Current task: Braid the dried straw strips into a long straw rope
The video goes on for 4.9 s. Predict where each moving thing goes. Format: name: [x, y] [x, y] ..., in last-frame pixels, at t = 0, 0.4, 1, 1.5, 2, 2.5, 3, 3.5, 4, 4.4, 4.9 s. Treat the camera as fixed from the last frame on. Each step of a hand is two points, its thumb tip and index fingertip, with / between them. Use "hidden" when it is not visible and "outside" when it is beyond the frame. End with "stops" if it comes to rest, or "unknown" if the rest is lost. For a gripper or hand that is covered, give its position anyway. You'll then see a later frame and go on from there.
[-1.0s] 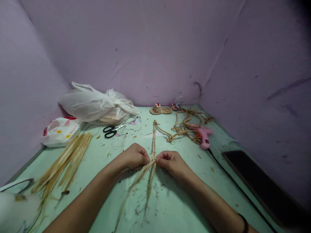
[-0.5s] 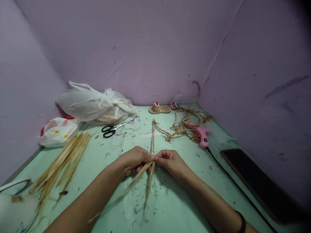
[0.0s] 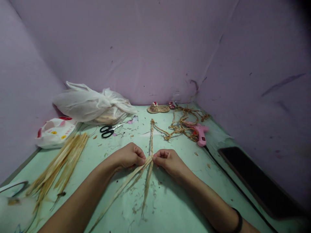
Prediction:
left hand: [146, 164]/[145, 166] [146, 165]/[147, 167] [150, 163]/[148, 168] [153, 161]/[149, 166] [152, 158]/[146, 161] [161, 157]/[154, 159] [160, 159]/[152, 162] [157, 158]/[155, 162] [157, 159]/[154, 161] [155, 162]/[153, 165] [153, 163]/[154, 163]
right hand: [153, 159]/[154, 161] [152, 160]/[153, 162] [152, 160]/[151, 162] [152, 159]/[154, 161] [151, 160]/[154, 161] [151, 159]/[154, 160] [153, 161]/[155, 160] [155, 160]/[156, 158] [157, 163]/[157, 158] [159, 162]/[159, 165] [154, 176]/[153, 176]

